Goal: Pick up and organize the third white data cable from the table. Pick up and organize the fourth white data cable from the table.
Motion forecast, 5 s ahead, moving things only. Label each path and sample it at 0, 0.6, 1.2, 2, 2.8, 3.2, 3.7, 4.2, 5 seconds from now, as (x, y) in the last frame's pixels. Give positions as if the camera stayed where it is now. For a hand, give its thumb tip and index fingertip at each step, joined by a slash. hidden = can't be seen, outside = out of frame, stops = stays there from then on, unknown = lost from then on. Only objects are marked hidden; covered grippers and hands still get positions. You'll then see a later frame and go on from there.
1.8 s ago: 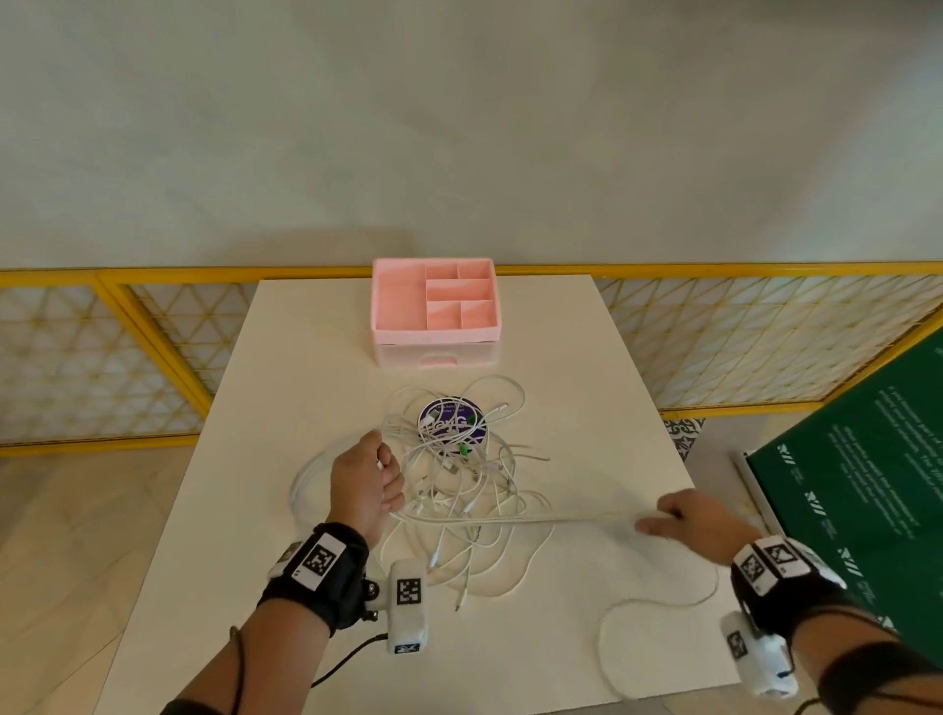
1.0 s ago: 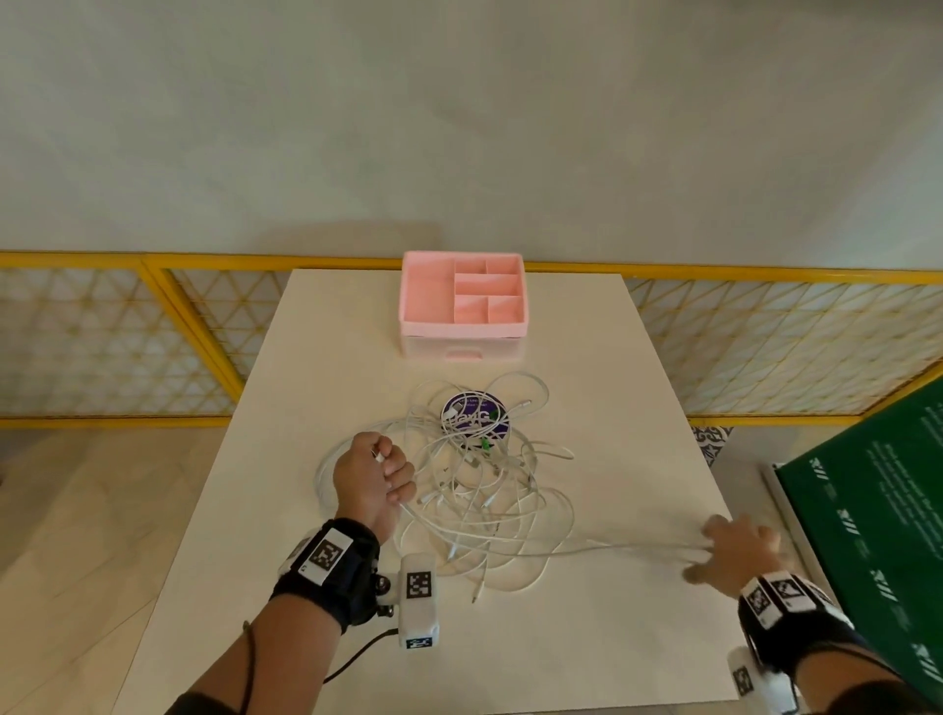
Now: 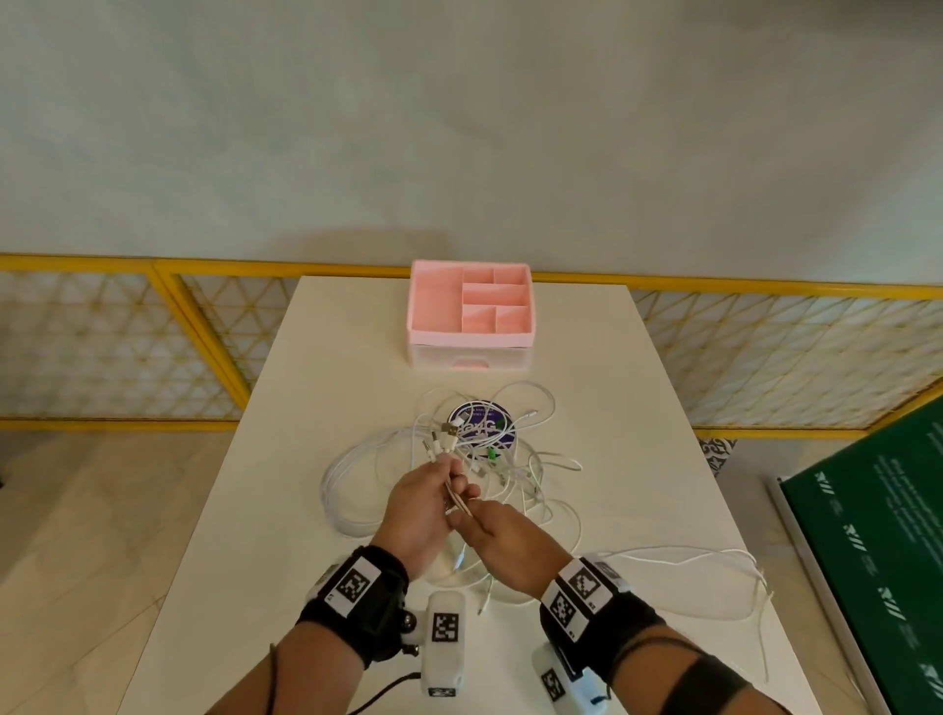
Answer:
bundle of white data cables: (458, 501) (496, 523) (476, 530) (443, 564) (506, 476) (479, 507) (490, 514) (502, 533) (506, 558)
white data cable: hidden hidden hidden hidden hidden (577, 479) (530, 387) (505, 441) (563, 408)
left hand: (448, 458)/(463, 472) (401, 444)/(408, 451) (382, 454)/(388, 467) (354, 490)/(355, 497) (475, 403)/(484, 427) (423, 390)/(432, 416) (455, 412)/(440, 431) (475, 420)/(486, 439) (503, 468)/(493, 485)
right hand: (453, 512)/(469, 540) (570, 551)/(590, 567) (575, 486)/(582, 450) (470, 408)/(470, 412) (521, 487)/(531, 496) (591, 462)/(590, 476) (520, 360)/(504, 355) (518, 440)/(514, 425) (590, 354)/(592, 343)

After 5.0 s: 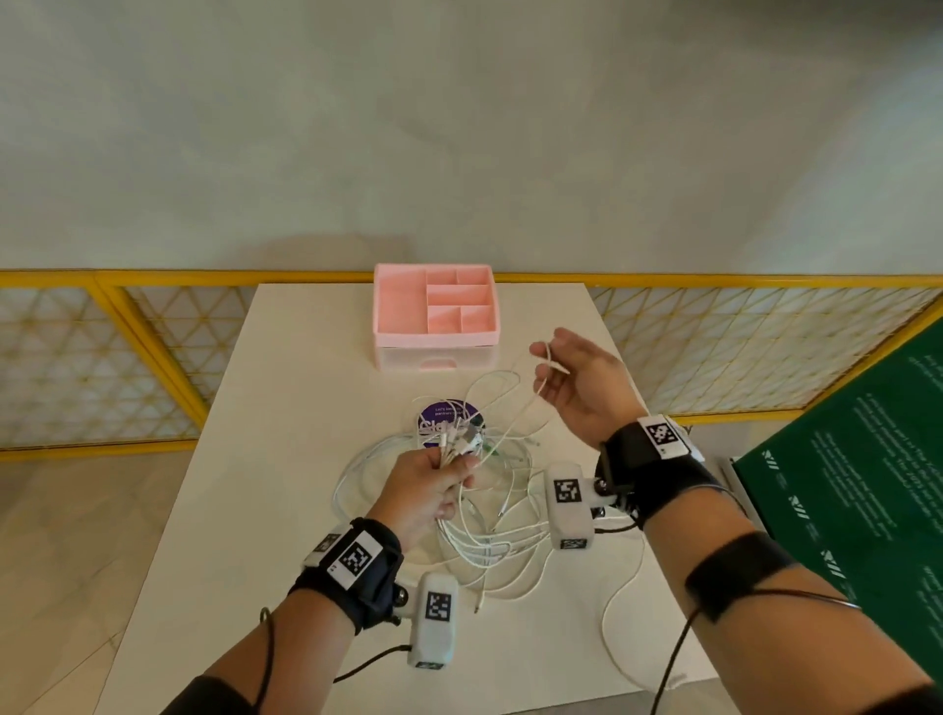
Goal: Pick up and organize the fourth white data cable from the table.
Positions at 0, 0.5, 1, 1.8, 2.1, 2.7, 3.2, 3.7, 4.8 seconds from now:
bundle of white data cables: (483, 547) (479, 532) (491, 530) (487, 519) (502, 500) (503, 504) (497, 496) (487, 484) (498, 439)
white data cable: (530, 398) (509, 429) (493, 482) (488, 333) (471, 426) (476, 453) (507, 433) (675, 489) hidden
left hand: (476, 461)/(467, 477) (445, 438)/(456, 444) (484, 429)/(492, 442) (459, 419)/(477, 428) (446, 397)/(466, 403) (479, 404)/(484, 414) (473, 400)/(481, 408) (392, 385)/(403, 409) (334, 333)/(350, 344)
right hand: (553, 345)/(554, 335) (527, 381)/(516, 373) (499, 495)/(490, 484) (508, 328)/(494, 327) (480, 446)/(475, 453) (476, 463)/(480, 466) (516, 447)/(524, 451) (884, 397)/(858, 405) (615, 505)/(630, 531)

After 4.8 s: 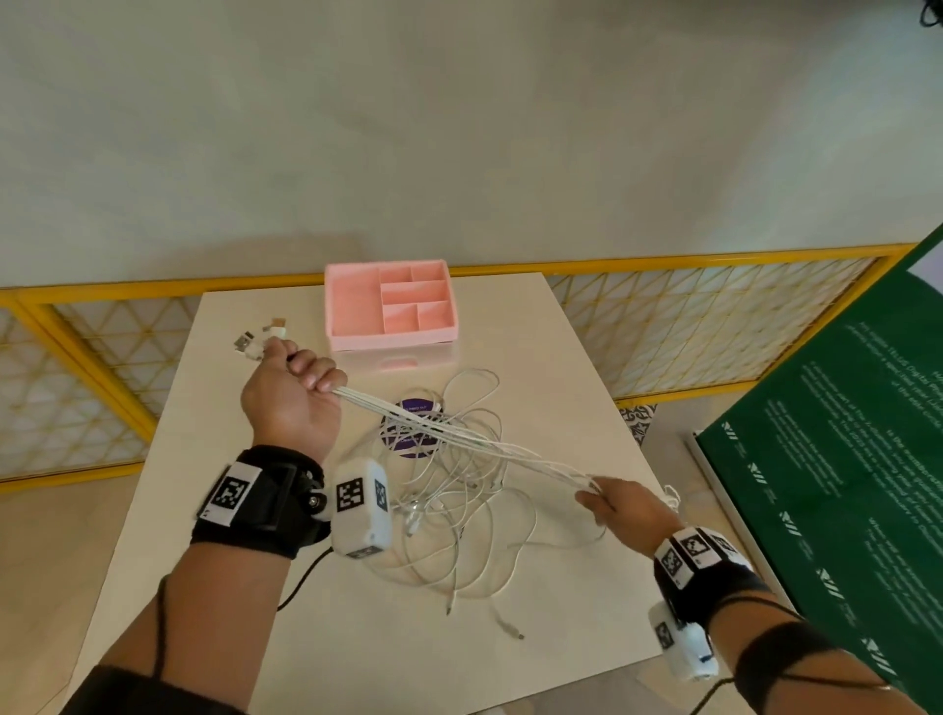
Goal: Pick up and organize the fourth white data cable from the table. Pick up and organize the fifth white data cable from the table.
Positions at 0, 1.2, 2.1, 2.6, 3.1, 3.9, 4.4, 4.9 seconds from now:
bundle of white data cables: (457, 436) (477, 498) (467, 505) (514, 500) (454, 562) (417, 576) (434, 531) (391, 507)
white data cable: hidden hidden hidden hidden hidden (463, 515) (393, 415) (431, 505)
left hand: (276, 342)/(292, 352) (340, 391)/(353, 406) (343, 414)/(354, 430) (346, 409)/(335, 427) (335, 452)/(326, 478) (342, 472)/(325, 501) (339, 430)/(350, 454) (287, 431)/(307, 454)
right hand: (579, 492)/(595, 515) (638, 583)/(663, 527) (563, 518)/(590, 538) (721, 499)/(717, 522) (644, 587)/(665, 540) (463, 514)/(468, 517) (394, 401)/(419, 420) (431, 502)/(449, 509)

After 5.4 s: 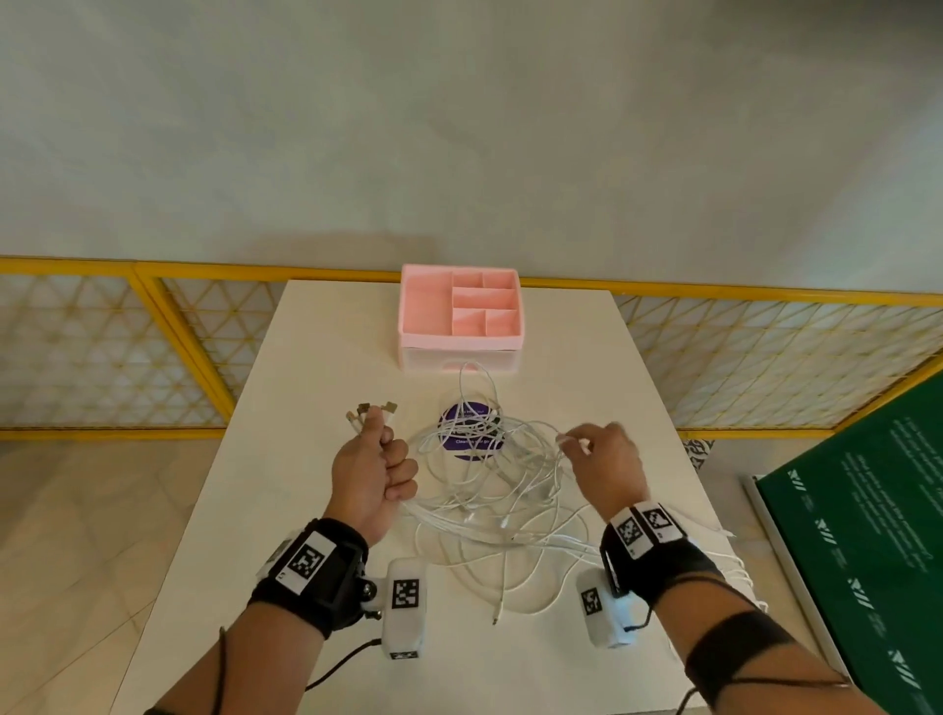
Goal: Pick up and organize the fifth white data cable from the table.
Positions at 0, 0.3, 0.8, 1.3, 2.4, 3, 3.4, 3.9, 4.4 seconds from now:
bundle of white data cables: (486, 537) (485, 537) (435, 493) (493, 595) (504, 532) (484, 452) (517, 476) (596, 482) (534, 519)
white data cable: (557, 450) (538, 381) (448, 474) (505, 422) (653, 519) hidden hidden hidden hidden
left hand: (372, 406)/(384, 440) (385, 406)/(396, 439) (453, 420)/(455, 437) (498, 495)/(489, 495) (400, 416)/(399, 439) (441, 348)/(452, 380) (386, 359)/(394, 388) (395, 388)/(402, 412) (392, 400)/(386, 431)
right hand: (563, 438)/(563, 442) (552, 336)/(555, 310) (456, 500)/(461, 491) (513, 380)/(489, 395) (862, 434)/(835, 425) (473, 465)/(485, 478) (595, 518)/(638, 541) (811, 465)/(820, 507) (726, 593)/(741, 610)

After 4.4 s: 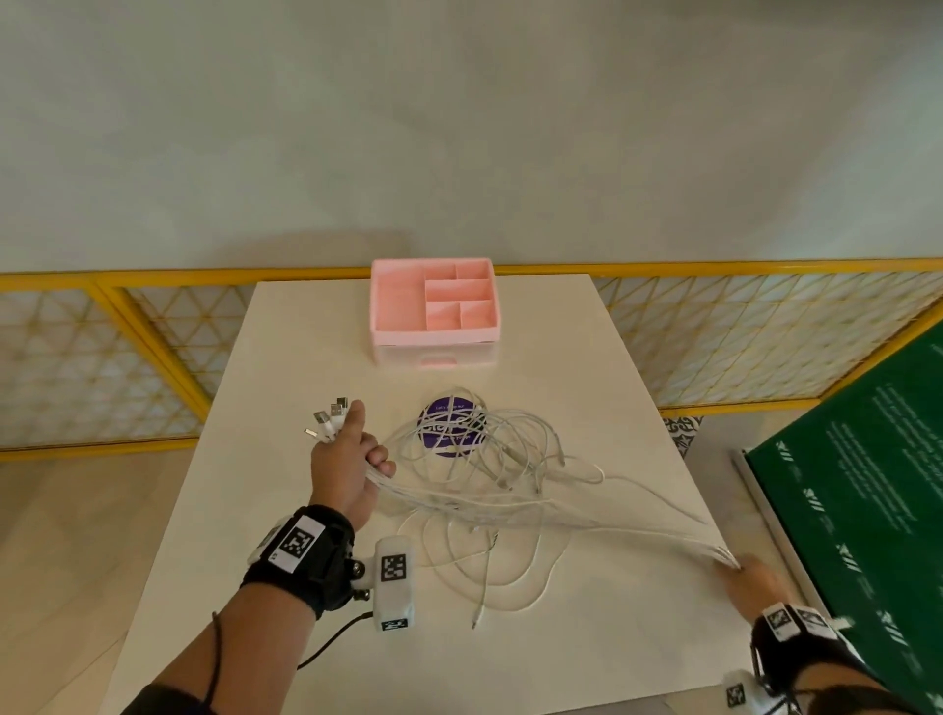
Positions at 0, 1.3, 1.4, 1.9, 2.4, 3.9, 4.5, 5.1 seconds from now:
bundle of white data cables: (516, 515) (446, 524) (445, 521) (435, 516) (495, 545) (463, 571) (459, 537) (441, 515)
white data cable: hidden hidden hidden hidden hidden (502, 436) (420, 455) (465, 484)
left hand: (361, 404)/(355, 436) (408, 441)/(411, 461) (410, 453)/(411, 463) (422, 459)/(435, 481) (331, 436)/(344, 469) (363, 460)/(367, 495) (410, 430)/(415, 448) (374, 429)/(381, 432)
right hand: (713, 573)/(729, 589) (442, 541)/(477, 563) (433, 540)/(467, 559) (436, 527)/(450, 552) (612, 563)/(632, 581) (506, 421)/(514, 429) (412, 457)/(426, 475) (462, 484)/(468, 489)

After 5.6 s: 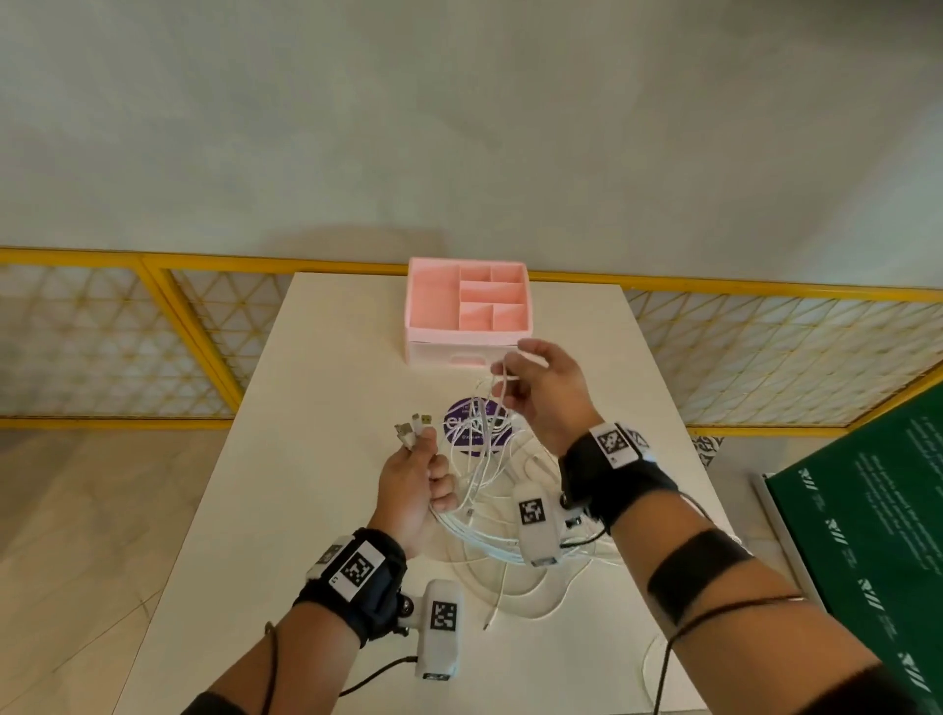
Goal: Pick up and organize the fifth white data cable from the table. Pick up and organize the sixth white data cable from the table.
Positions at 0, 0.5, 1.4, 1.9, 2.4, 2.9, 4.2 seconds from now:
bundle of white data cables: (486, 543) (478, 532) (477, 577) (493, 528) (477, 559) (481, 521) (507, 554)
white data cable: (501, 391) (467, 375) (512, 494) (460, 466) (500, 462) (488, 496) (604, 440)
left hand: (431, 430)/(427, 456) (416, 423)/(415, 447) (483, 487)/(482, 495) (438, 419)/(447, 432) (490, 478)/(489, 481) (420, 407)/(435, 423) (437, 457)/(445, 470)
right hand: (514, 361)/(520, 349) (473, 387)/(468, 354) (477, 442)/(491, 455) (471, 470)/(466, 464) (507, 413)/(494, 428) (451, 459)/(452, 464) (778, 366)/(777, 348)

